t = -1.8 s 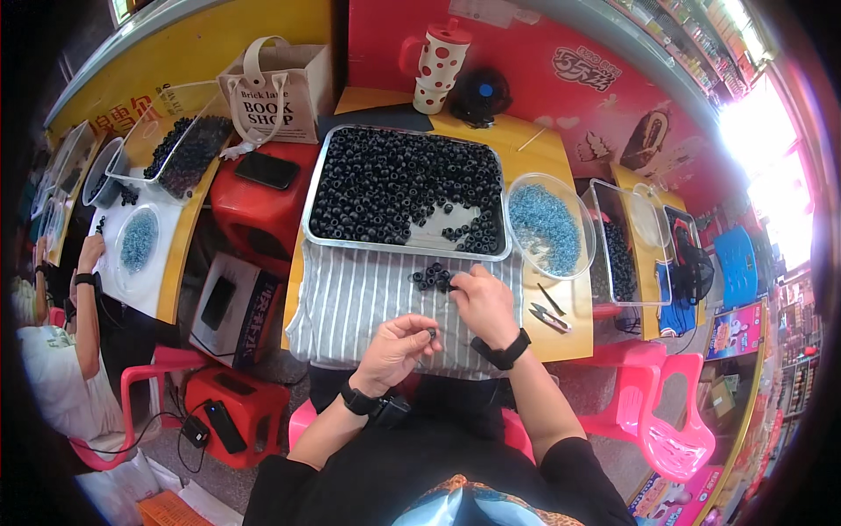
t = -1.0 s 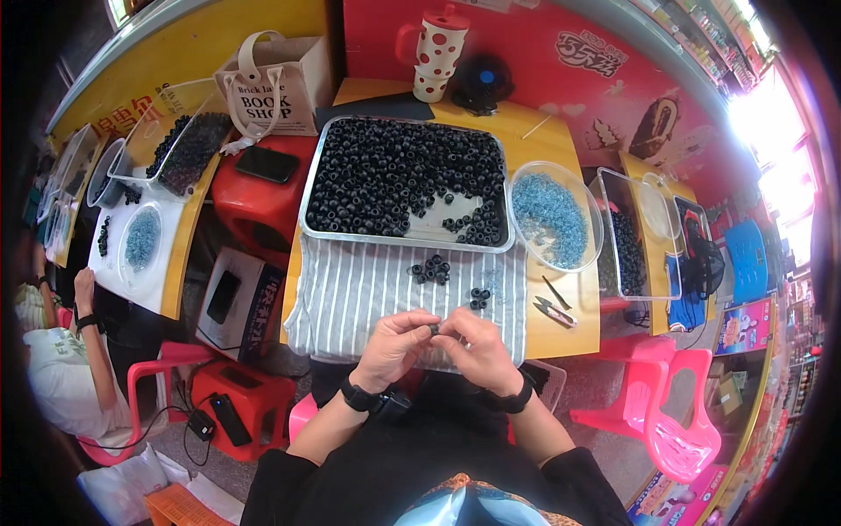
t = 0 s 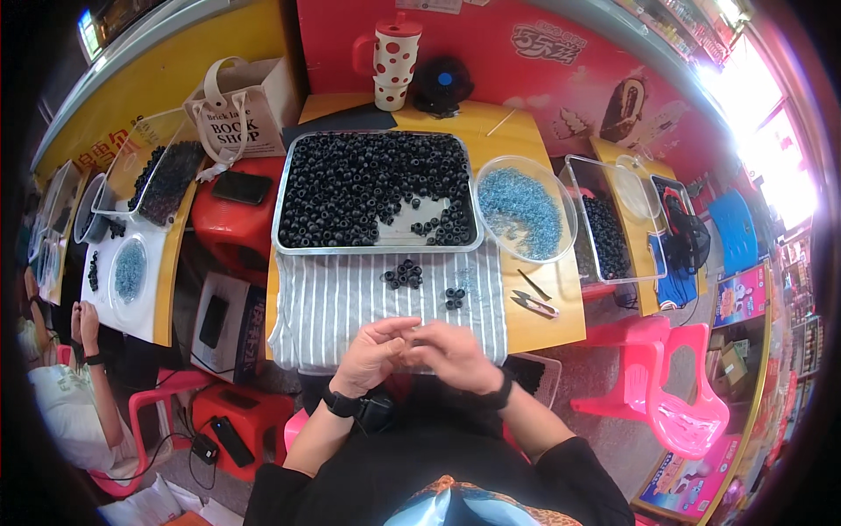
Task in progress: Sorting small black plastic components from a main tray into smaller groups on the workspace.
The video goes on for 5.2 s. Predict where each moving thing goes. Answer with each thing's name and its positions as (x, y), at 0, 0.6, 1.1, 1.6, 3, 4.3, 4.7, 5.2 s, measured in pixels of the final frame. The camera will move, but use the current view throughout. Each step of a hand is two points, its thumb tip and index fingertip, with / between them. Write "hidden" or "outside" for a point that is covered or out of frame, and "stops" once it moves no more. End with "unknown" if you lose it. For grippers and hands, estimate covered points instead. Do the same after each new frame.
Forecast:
right hand: (426, 343)/(423, 332) (479, 311)/(476, 298) (422, 348)/(423, 340) (471, 313)/(474, 307) (435, 302)/(437, 299) (423, 341)/(423, 335) stops

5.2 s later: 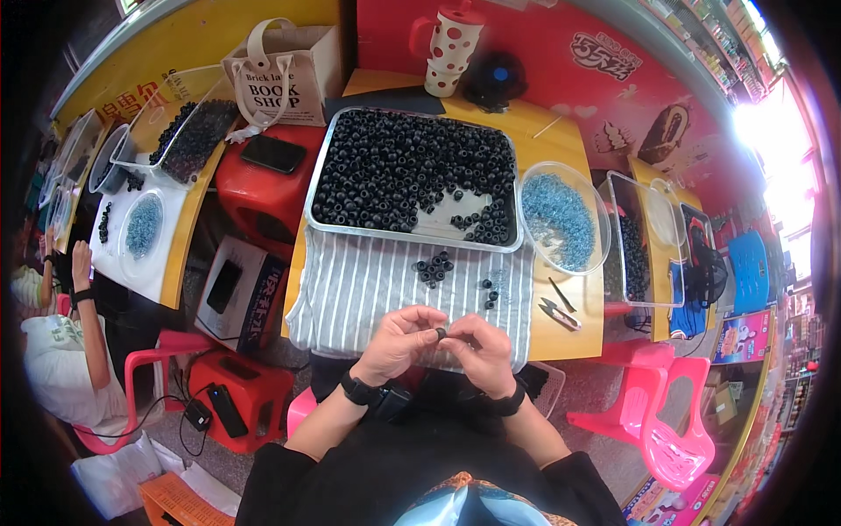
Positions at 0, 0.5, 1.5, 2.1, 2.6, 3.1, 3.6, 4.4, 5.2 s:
left hand: (433, 334)/(441, 315) (427, 339)/(439, 317) (429, 326)/(445, 314) (426, 322)/(433, 323) (424, 320)/(433, 321) (427, 320)/(438, 311) (424, 332)/(436, 318) (432, 337)/(437, 328) (297, 306)/(301, 283)
right hand: (446, 342)/(448, 333) (433, 348)/(429, 336) (455, 282)/(453, 270) (447, 297)/(450, 296) (457, 313)/(460, 307) (444, 331)/(437, 314) (512, 306)/(514, 299) (439, 346)/(446, 342) (458, 324)/(462, 321)

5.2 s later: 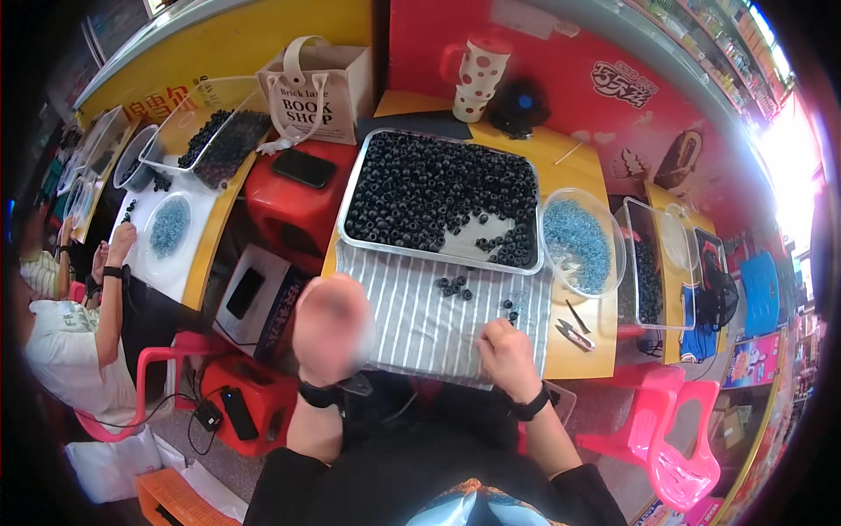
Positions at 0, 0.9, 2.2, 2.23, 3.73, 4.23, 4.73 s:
small black plastic ring: (507, 304) (507, 304) (507, 304) (507, 304) (464, 341) (465, 344) (459, 341)
left hand: (331, 315)/(336, 294) (450, 349)/(460, 339) (477, 393)/(498, 363) (476, 386)/(496, 357) (453, 338)/(464, 335) stops
right hand: (478, 341)/(483, 338) (466, 358)/(471, 353) (516, 383)/(523, 374) (551, 361)/(558, 352) (528, 317)/(534, 311) (478, 343)/(480, 337) (460, 344)/(461, 337)

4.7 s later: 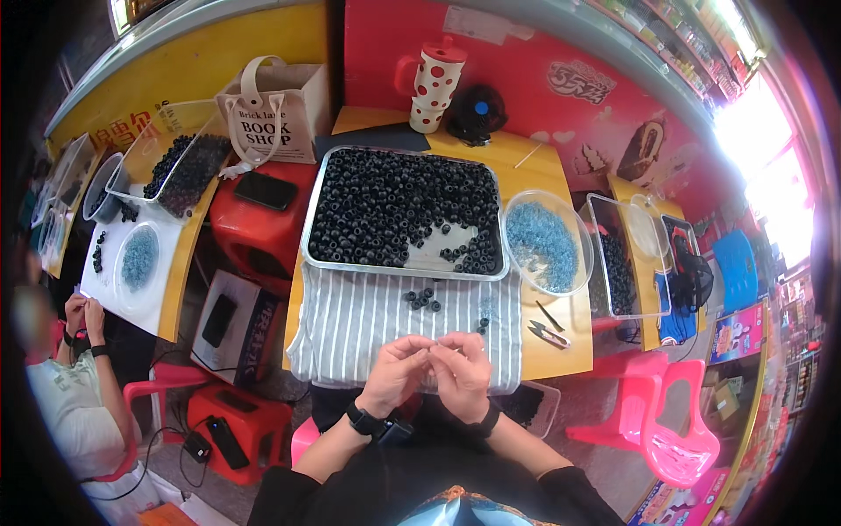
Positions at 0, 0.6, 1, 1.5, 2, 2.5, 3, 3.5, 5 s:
right hand: (434, 356)/(434, 349) (463, 316)/(462, 312) (455, 258)/(452, 258) (454, 351)/(452, 346) (462, 357)/(464, 348) (456, 358)/(454, 350) (441, 361)/(441, 355) (439, 364)/(440, 356) (475, 344)/(473, 335)

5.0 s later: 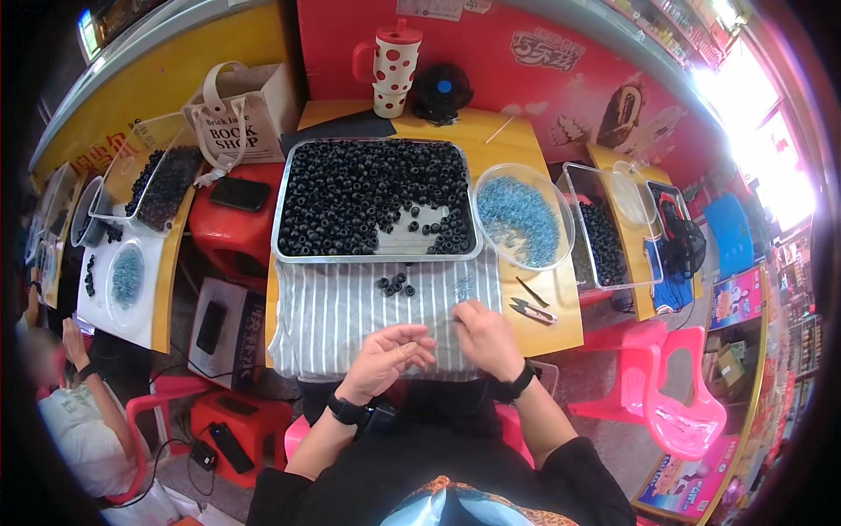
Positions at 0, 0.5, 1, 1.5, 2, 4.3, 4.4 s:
right hand: (456, 327)/(452, 318) (433, 332)/(430, 325) (462, 295)/(463, 292) (452, 320)/(453, 317) (436, 355)/(436, 353) (448, 244)/(443, 240) (450, 239)/(445, 234)

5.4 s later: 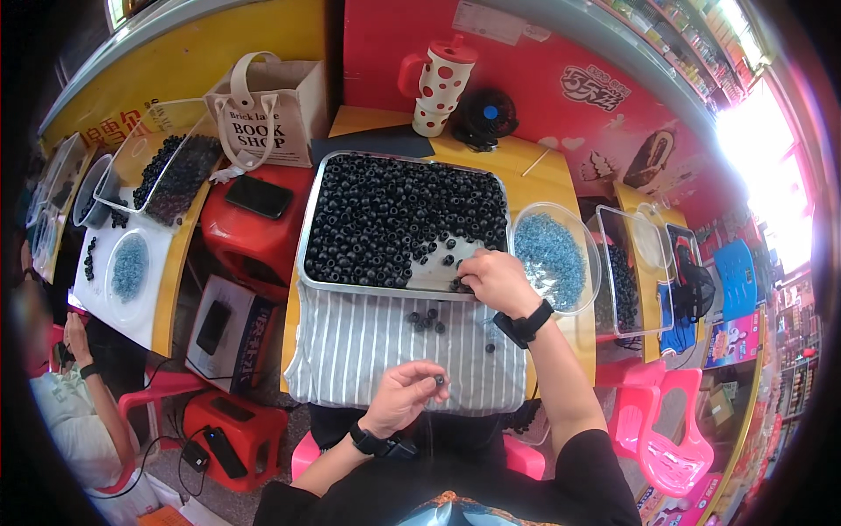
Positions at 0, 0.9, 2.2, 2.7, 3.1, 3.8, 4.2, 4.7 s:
small black plastic ring: (489, 347) (489, 347) (489, 347) (489, 347) (489, 347) (460, 365) (443, 375) (442, 372)
left hand: (431, 382)/(440, 372) (429, 374)/(438, 363) (436, 384)/(440, 358) (432, 377)/(440, 350) (435, 377)/(448, 358) (442, 380)/(450, 363) (434, 376)/(446, 368) (431, 374)/(442, 363)
right hand: (474, 280)/(467, 277) (457, 381)/(451, 377) (448, 387)/(435, 380) (524, 362)/(523, 350) (535, 343)/(541, 333) (457, 382)/(459, 377) (491, 326)/(491, 318) (458, 373)/(459, 370)

